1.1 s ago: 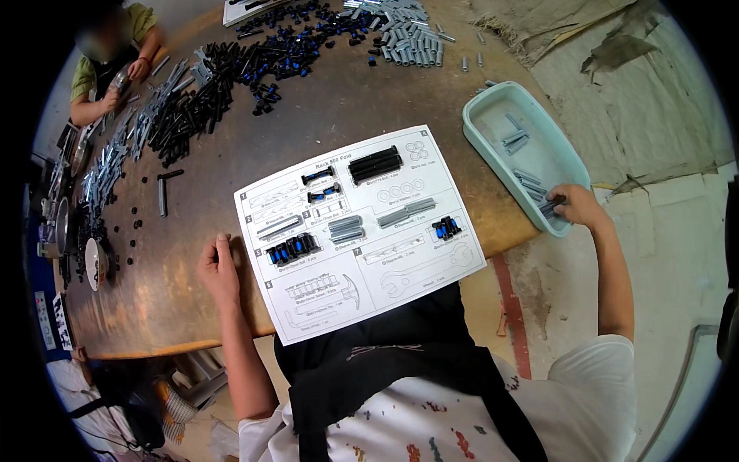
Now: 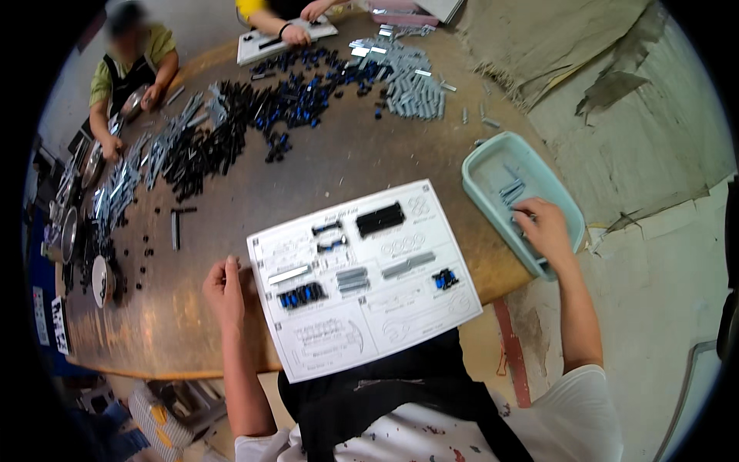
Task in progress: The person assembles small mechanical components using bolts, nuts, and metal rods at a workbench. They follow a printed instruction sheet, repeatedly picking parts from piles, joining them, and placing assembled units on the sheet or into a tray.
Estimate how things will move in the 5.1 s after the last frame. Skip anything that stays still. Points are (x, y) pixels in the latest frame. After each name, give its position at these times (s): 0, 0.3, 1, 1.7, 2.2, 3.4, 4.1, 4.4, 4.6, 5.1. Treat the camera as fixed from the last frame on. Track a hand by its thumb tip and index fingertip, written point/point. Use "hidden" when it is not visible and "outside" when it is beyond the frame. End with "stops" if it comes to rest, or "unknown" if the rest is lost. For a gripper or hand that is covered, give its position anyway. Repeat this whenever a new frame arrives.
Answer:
printed instruction sheet with bolts and rods: (363, 281) (363, 281) (363, 281) (363, 281) (363, 281) (360, 276) (320, 298) (261, 321) (228, 331) (184, 339)
small bunch of silver metal rods: (518, 216) hidden hidden (402, 296) (402, 295) (194, 354) stops
left hand: (230, 257)/(238, 265) (233, 249)/(236, 259) (235, 245)/(240, 253) (391, 314)/(385, 296) (380, 310)/(374, 295) (300, 376)/(294, 367) (252, 387)/(256, 378) (203, 404)/(208, 391) (179, 409)/(181, 398) (150, 409)/(151, 398)
right hand: (520, 214)/(520, 207) (461, 126)/(462, 123) (449, 115)/(454, 110) (414, 301)/(408, 288) (417, 299)/(408, 286) (442, 182)/(437, 182) (397, 189)/(390, 190) (316, 215)/(310, 211) (269, 235)/(266, 228) (205, 267)/(201, 263)

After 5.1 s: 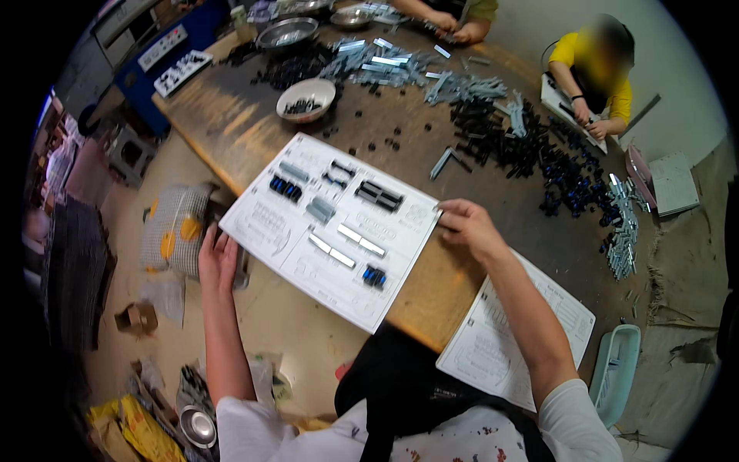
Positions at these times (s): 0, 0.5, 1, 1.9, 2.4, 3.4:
bunch of flat silver wrenches: hidden hidden (432, 93) (428, 75) (235, 53) (297, 321)
left hand: (208, 230)/(217, 222) (319, 134)/(325, 136) (434, 111)/(421, 99) (399, 103)/(427, 114) (249, 54)/(297, 112) (287, 273)/(317, 317)
right hand: (442, 216)/(437, 208) (480, 231)/(484, 232) (470, 248)/(481, 252) (451, 56)/(436, 66) outside/(191, 7) (329, 320)/(327, 305)

